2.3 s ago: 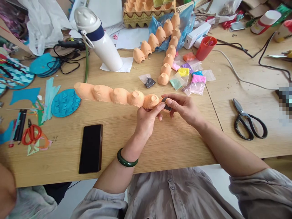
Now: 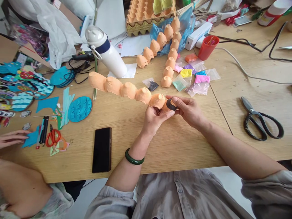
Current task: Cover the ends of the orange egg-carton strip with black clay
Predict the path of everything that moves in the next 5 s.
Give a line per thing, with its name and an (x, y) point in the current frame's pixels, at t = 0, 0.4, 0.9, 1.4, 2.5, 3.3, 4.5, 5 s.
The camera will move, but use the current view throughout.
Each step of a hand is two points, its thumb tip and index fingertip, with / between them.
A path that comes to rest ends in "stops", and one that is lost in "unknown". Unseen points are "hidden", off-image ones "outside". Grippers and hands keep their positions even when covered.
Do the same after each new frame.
orange egg-carton strip with black clay end: (135, 93) (135, 95) (138, 95) (137, 93) (136, 93) (137, 93) (140, 86) (139, 86)
left hand: (178, 110)/(171, 103) (170, 104)/(164, 107) (175, 107)/(168, 106) (179, 111)/(168, 105) (170, 104)/(165, 106) (168, 103)/(164, 105) (176, 108)/(166, 103) (171, 106)/(168, 100)

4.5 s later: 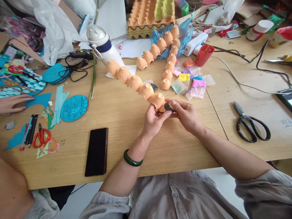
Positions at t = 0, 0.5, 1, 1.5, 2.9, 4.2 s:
orange egg-carton strip with black clay end: (141, 87) (139, 87) (137, 91) (136, 91) (142, 89) (151, 88)
left hand: (175, 110)/(165, 104) (171, 107)/(167, 102) (169, 106)/(167, 106) (167, 105)/(164, 96) (159, 112)/(162, 104) (157, 109)/(163, 106)
right hand: (170, 100)/(163, 101) (169, 99)/(164, 102) (169, 101)/(163, 101) (172, 101)/(162, 101) (174, 106)/(168, 101) (173, 97)/(172, 98)

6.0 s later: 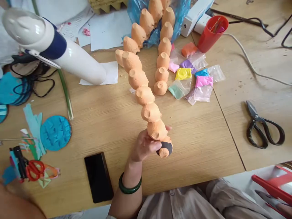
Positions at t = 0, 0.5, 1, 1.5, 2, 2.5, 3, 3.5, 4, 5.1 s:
orange egg-carton strip with black clay end: (147, 103) (150, 103) (148, 117) (162, 118) (192, 98) (201, 98) (200, 98) (172, 92) (162, 86) (169, 99)
left hand: (161, 143)/(166, 131) (162, 139)/(168, 127) (175, 150)/(176, 127) (180, 153)/(181, 135) (170, 136)/(168, 136) (175, 140)/(171, 138) (173, 139)/(168, 140) (170, 136)/(166, 136) (161, 127)/(161, 132) (169, 136)/(164, 134)

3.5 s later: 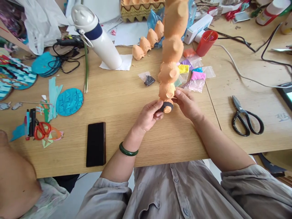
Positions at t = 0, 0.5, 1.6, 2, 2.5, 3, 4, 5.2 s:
orange egg-carton strip with black clay end: (170, 66) (164, 61) (168, 72) (168, 71) (168, 71) (178, 69) (183, 69) (181, 66)
left hand: (165, 100)/(162, 108) (159, 99)/(159, 105) (164, 101)/(160, 106) (167, 103)/(160, 106) (171, 106)/(162, 106) (173, 107)/(166, 103) (167, 105)/(159, 90) (163, 103)/(163, 89)
right hand: (175, 90)/(168, 95) (166, 100)/(164, 103) (170, 93)/(168, 101) (170, 93)/(168, 100) (170, 94)/(166, 97) (173, 90)/(171, 98) (171, 94)/(167, 94) (177, 91)/(171, 83)

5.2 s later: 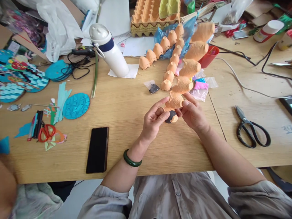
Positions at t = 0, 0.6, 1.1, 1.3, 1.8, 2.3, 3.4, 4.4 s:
orange egg-carton strip with black clay end: (186, 77) (180, 78) (181, 81) (177, 84) (174, 83) (168, 87) (160, 85) (135, 101)
right hand: (182, 100)/(175, 91) (174, 107)/(171, 93) (178, 97)/(176, 93) (176, 97)/(175, 97) (175, 99)/(172, 96) (172, 104)/(169, 95) (168, 113)/(164, 112) (172, 100)/(172, 105)

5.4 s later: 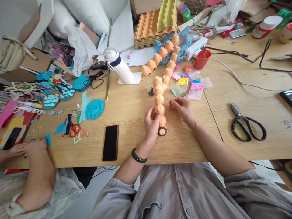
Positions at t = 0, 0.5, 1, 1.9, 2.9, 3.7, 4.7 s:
orange egg-carton strip with black clay end: (159, 103) (161, 110) stops
plain orange egg-carton strip: (171, 66) (171, 66) (171, 66) (169, 39) (163, 54) stops
small plastic bag of black clay: (151, 91) (151, 91) (151, 91) (151, 91) (151, 91) (151, 91) (148, 107)
left hand: (162, 113)/(156, 106) (163, 118)/(159, 111) (162, 89)/(158, 83) (156, 59)/(157, 52) (148, 73)/(147, 60) (141, 79)/(145, 77) (144, 105)/(144, 106)
right hand: (168, 100)/(171, 102) (169, 100)/(171, 103) (167, 105)/(167, 107) (167, 107)/(165, 108) (167, 106)/(166, 107) (167, 104)/(167, 106) (162, 109)/(163, 110)

